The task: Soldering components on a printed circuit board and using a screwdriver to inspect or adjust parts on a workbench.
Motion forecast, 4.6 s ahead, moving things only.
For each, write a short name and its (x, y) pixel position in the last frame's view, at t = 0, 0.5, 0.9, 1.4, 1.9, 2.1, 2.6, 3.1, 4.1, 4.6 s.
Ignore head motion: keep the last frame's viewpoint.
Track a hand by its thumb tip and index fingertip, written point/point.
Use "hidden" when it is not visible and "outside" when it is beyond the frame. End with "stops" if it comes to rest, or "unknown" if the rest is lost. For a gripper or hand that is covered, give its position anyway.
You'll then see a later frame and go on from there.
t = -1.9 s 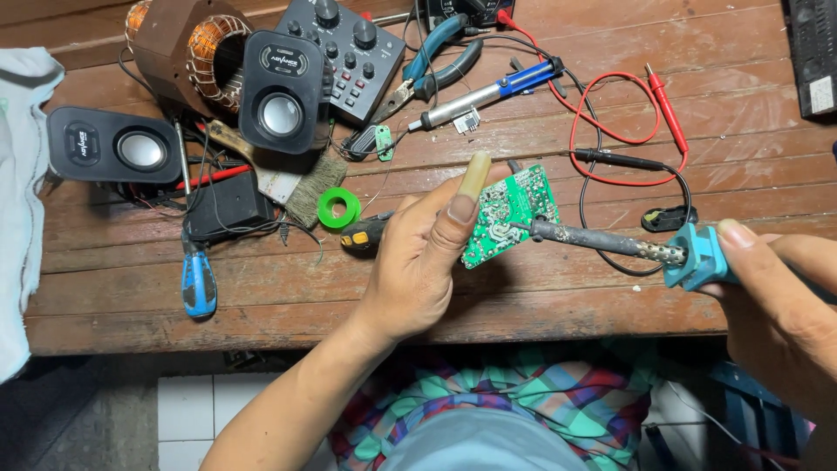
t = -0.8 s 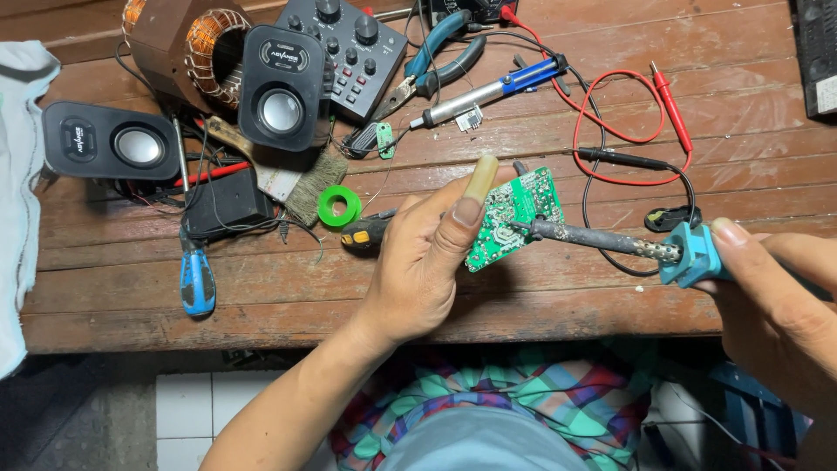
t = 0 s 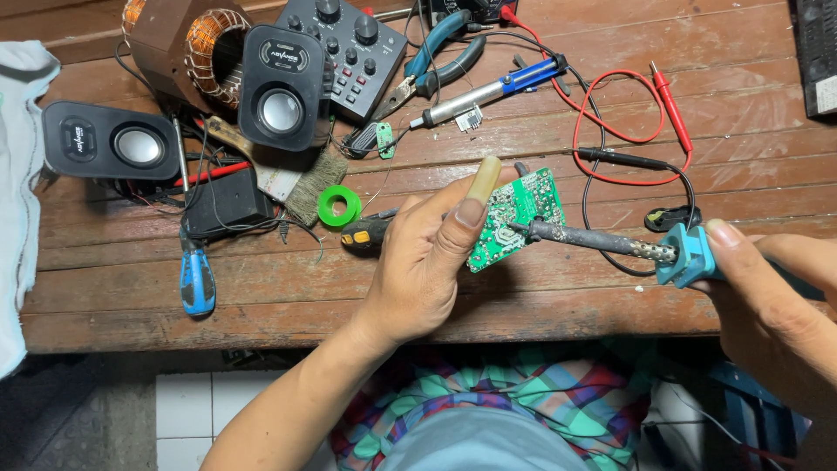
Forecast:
small green circuit board: (515, 218) (518, 217) (525, 218) (525, 219) (526, 221) stops
left hand: (473, 207)/(511, 171) (478, 204)/(514, 171) (488, 207)/(521, 176) (487, 205)/(521, 173) (489, 205)/(526, 180) (490, 206)/(527, 179) (495, 211)/(527, 179) (498, 213)/(526, 175) (503, 212)/(528, 178) (503, 213)/(531, 180)

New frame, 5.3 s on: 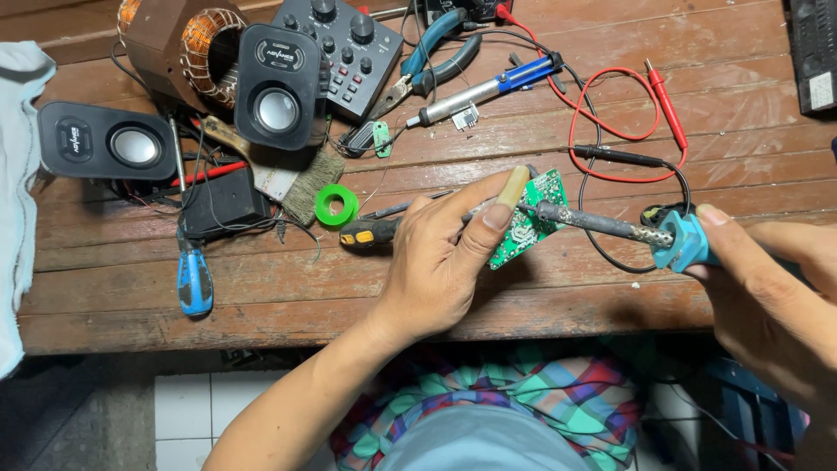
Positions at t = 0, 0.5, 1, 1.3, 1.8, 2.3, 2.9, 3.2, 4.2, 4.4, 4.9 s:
small green circuit board: (528, 218) (529, 215) (531, 215) (531, 215) (541, 215) (536, 199) (540, 213) (605, 180) (533, 88) (498, 98) (485, 103)
blue-handled soldering iron: (681, 241) (674, 246) (675, 245) (676, 243) (768, 139) (709, 81) stops
black and yellow screwdriver: (385, 233) (388, 232) (387, 232) (387, 232) (396, 230) (413, 223) (411, 227) (378, 221) stops
left hand: (501, 210)/(527, 174) (500, 208)/(521, 170) (503, 208)/(523, 173) (504, 206)/(525, 168) (525, 203)/(538, 180) (569, 214)/(536, 179) (571, 238)/(546, 179) (526, 227)/(524, 175) (492, 112)/(495, 75) (456, 107)/(461, 79) (434, 97)/(453, 85)
right hand: (709, 252)/(702, 213) (692, 254)/(697, 218) (692, 258)/(696, 215) (687, 252)/(697, 214) (759, 165)/(760, 140) (718, 113)/(750, 70) (551, 239)/(543, 183) (603, 206)/(594, 145) (509, 109)/(521, 60) (506, 121)/(523, 52) (503, 134)/(516, 76)

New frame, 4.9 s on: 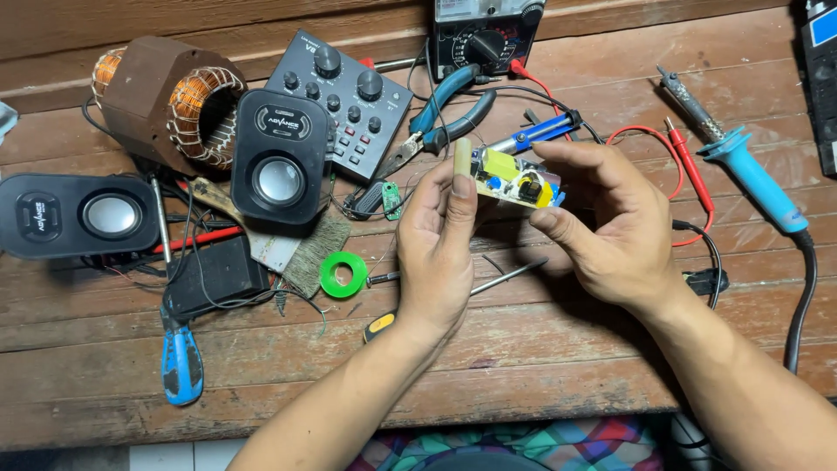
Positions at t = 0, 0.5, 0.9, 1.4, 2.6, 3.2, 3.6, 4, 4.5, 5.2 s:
small green circuit board: (515, 181) (511, 181) (576, 204) (563, 223) (435, 179) (394, 156) (397, 151) (443, 174) (457, 194) (489, 186)
black and yellow screwdriver: (388, 323) (388, 323) (388, 323) (388, 323) (376, 310) (486, 267) (551, 230) (645, 185) (644, 220) (678, 200)
left hand: (464, 181)/(477, 158) (504, 199)/(474, 148) (499, 259)/(501, 138) (566, 279)/(540, 161) (494, 202)/(397, 166) (463, 174)/(352, 113) (454, 171)/(366, 110) (476, 187)/(421, 138) (429, 165)/(458, 141) (485, 190)/(484, 147)
right hand: (535, 214)/(546, 150) (530, 219)/(545, 148) (590, 177)/(612, 163) (569, 207)/(564, 174) (481, 274)/(487, 275) (538, 243)/(522, 252) (582, 221)/(578, 207) (594, 202)/(599, 180) (666, 221)/(641, 170) (734, 187)/(694, 154)

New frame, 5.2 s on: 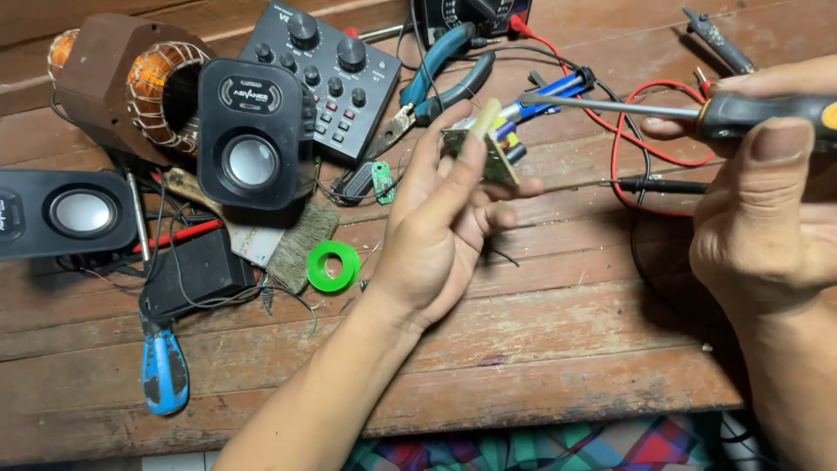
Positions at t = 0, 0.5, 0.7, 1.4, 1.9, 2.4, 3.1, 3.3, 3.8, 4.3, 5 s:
small green circuit board: (484, 148) (457, 162) (452, 167) (444, 169) (450, 167) (450, 174) (448, 169) (451, 164) (440, 143) (381, 144) (381, 153)
black and yellow screwdriver: (719, 118) (692, 209) (634, 236) (612, 246) (625, 240) (626, 239) (606, 241) (608, 233) (652, 170) (573, 182) (532, 218)
left hand: (477, 150)/(477, 106) (412, 138)/(487, 136) (400, 145)/(491, 139) (398, 151)/(480, 138) (395, 146)/(485, 148) (399, 150)/(496, 150) (407, 154)/(469, 141) (415, 152)/(455, 132) (411, 145)/(423, 90) (353, 143)/(359, 106) (353, 139)/(352, 104)
right hand: (788, 114)/(729, 88) (725, 249)/(702, 175) (637, 275)/(648, 197) (618, 290)/(623, 214) (634, 293)/(633, 227) (634, 296)/(643, 199) (612, 298)/(623, 216) (611, 281)/(620, 207) (643, 195)/(657, 170) (591, 200)/(579, 166) (523, 235)/(509, 227)

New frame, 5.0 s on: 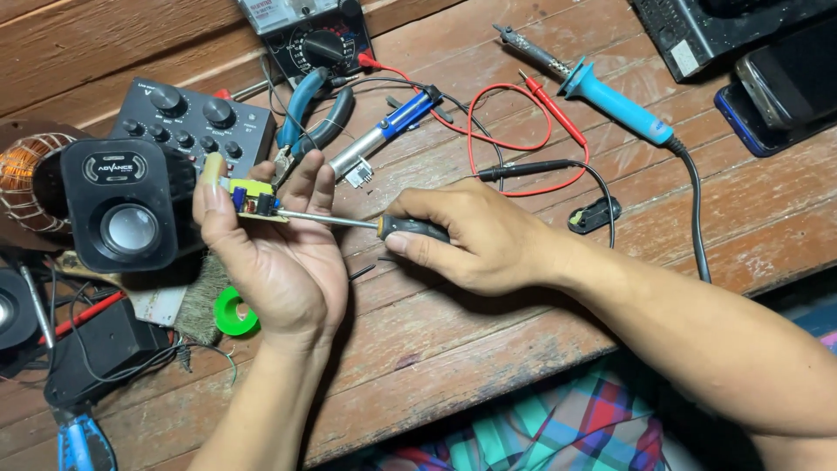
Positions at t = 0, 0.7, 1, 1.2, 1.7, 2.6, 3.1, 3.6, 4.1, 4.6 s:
small green circuit board: (255, 200) (250, 166) (290, 162) (285, 161) (268, 190) (284, 202) (285, 206) (265, 210) (353, 91) (415, 71)
black and yellow screwdriver: (390, 228) (392, 195) (427, 163) (428, 162) (411, 230) (413, 262) (405, 274) (398, 270) (413, 224) (417, 185)
left hand: (217, 194)/(217, 163) (195, 188)/(209, 149) (243, 169)/(265, 171) (228, 164)/(263, 165) (184, 177)/(252, 188) (224, 165)/(274, 204) (229, 169)/(264, 217) (208, 175)/(238, 225) (268, 191)/(261, 136) (390, 213)/(393, 182)
right hand: (392, 244)/(389, 240) (395, 204)/(411, 216) (420, 182)/(433, 165) (423, 179)/(438, 166) (401, 253)/(410, 238) (403, 280)/(398, 258) (394, 289)/(378, 266) (388, 284)/(361, 253) (404, 240)/(401, 212) (414, 243)/(410, 184)

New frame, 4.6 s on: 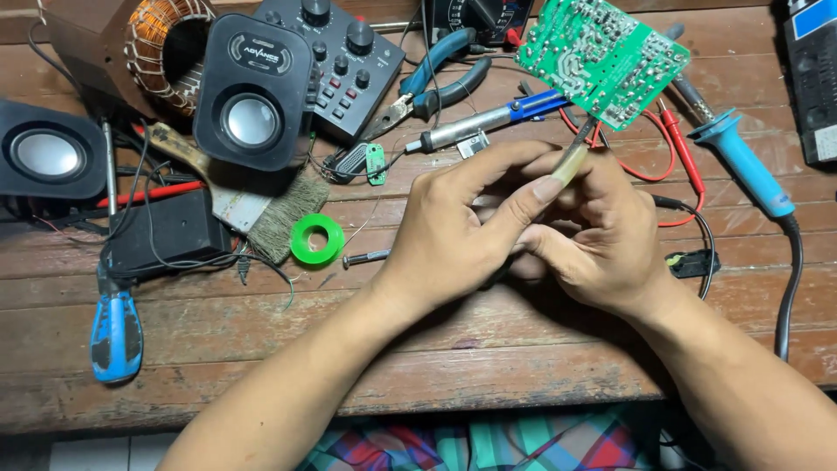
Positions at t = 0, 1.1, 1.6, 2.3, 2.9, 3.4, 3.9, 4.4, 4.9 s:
small green circuit board: (603, 58) (633, 96) (658, 124) (624, 141) (616, 146) (598, 144) (573, 143) (568, 143) (569, 172)
black and yellow screwdriver: (565, 170) (544, 168) (534, 183) (524, 190) (519, 189) (504, 173) (486, 169) (489, 164) (486, 192)
left hand: (549, 187)/(554, 159) (507, 189)/(555, 154) (512, 202)/(539, 174) (515, 193)/(498, 199) (494, 197)/(498, 203) (484, 182)/(489, 177) (484, 173)/(462, 178) (482, 165)/(465, 172) (485, 196)/(469, 197)
right hand: (518, 227)/(541, 168) (640, 168)/(692, 53) (598, 123)/(671, 73) (572, 142)/(623, 94) (566, 146)/(618, 104) (525, 204)/(615, 85) (536, 204)/(594, 89) (543, 202)/(590, 93) (551, 228)/(579, 120)

